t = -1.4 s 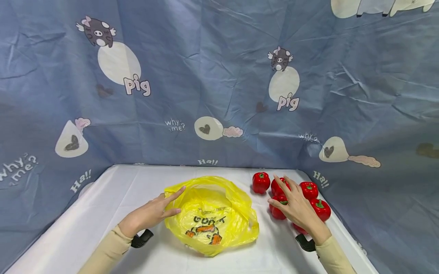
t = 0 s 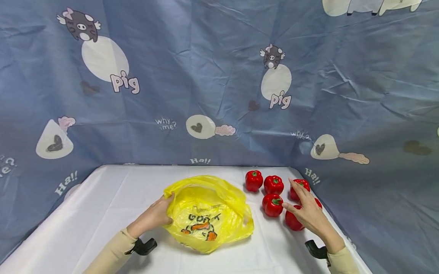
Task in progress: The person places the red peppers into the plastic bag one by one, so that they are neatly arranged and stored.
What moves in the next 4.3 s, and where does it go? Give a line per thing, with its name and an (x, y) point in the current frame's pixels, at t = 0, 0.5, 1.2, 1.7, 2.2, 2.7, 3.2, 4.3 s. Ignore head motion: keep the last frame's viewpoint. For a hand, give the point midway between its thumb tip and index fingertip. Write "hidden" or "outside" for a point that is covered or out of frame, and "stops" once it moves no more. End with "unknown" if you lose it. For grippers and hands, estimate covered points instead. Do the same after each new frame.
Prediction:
right hand: (281, 192) (288, 200) (296, 206) (296, 208) (294, 213) (294, 217) stops

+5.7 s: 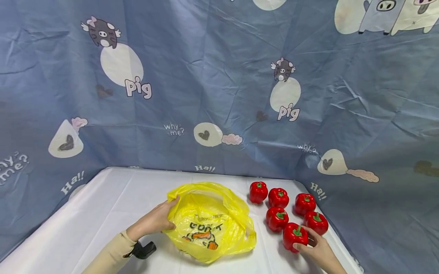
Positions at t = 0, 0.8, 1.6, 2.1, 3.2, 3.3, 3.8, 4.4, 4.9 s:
yellow plastic bag: (209, 221) (210, 222) (214, 223) (215, 224) (217, 229) stops
red bell pepper: (296, 237) (288, 227) (273, 219) (260, 212) (238, 204) (234, 205) (225, 205) (212, 210) (208, 209)
left hand: (173, 211) (173, 211) (178, 210) (179, 214) (181, 218) (181, 218) stops
right hand: (291, 235) (285, 224) (270, 215) (255, 209) (233, 201) (230, 202) (221, 202) (207, 206) (203, 207)

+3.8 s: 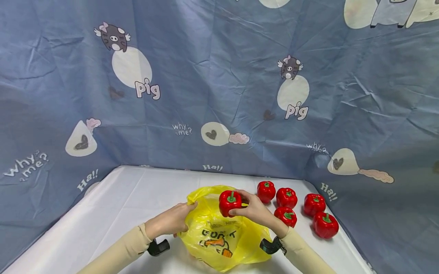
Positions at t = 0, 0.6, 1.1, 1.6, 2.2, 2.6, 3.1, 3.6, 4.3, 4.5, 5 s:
red bell pepper: (230, 204) (218, 208) (214, 208) (207, 208) (204, 208) stops
right hand: (227, 201) (214, 205) (209, 205) (203, 206) (199, 206) (200, 206) (210, 206) (215, 208) (232, 211) (237, 210) (256, 208)

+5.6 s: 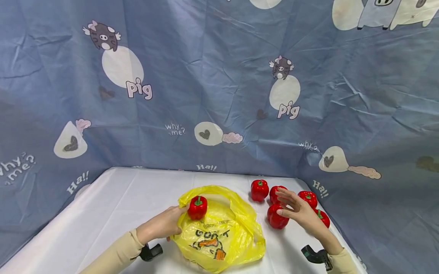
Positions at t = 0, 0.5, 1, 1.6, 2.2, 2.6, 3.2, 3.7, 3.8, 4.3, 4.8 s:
red bell pepper: (278, 216) (278, 216) (278, 216) (278, 216) (278, 215) (278, 215) (277, 213) (275, 209) (274, 208) (264, 206) (253, 203)
right hand: (273, 200) (279, 199) (276, 206) (275, 209) (274, 213) (275, 213) (275, 210) (273, 206) (272, 205) (262, 203) (250, 200)

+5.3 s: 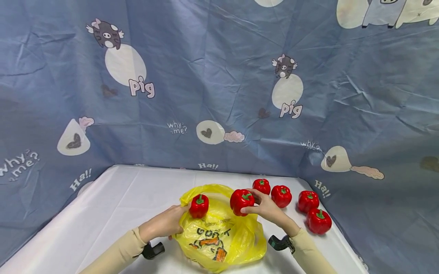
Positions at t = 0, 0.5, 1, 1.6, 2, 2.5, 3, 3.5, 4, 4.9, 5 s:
red bell pepper: (242, 202) (234, 203) (229, 204) (223, 207) (223, 205) (221, 206) stops
right hand: (238, 199) (230, 200) (225, 201) (219, 203) (218, 202) (216, 202) (215, 203) (216, 204) (218, 202) (223, 197) (223, 197)

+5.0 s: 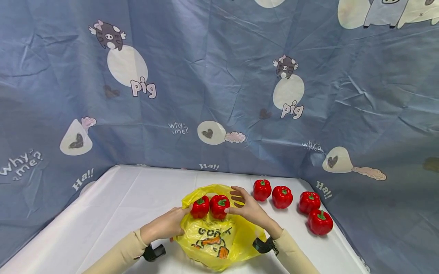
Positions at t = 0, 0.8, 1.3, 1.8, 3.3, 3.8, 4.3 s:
right hand: (224, 197) (234, 197) (244, 196) (253, 197) (281, 188) stops

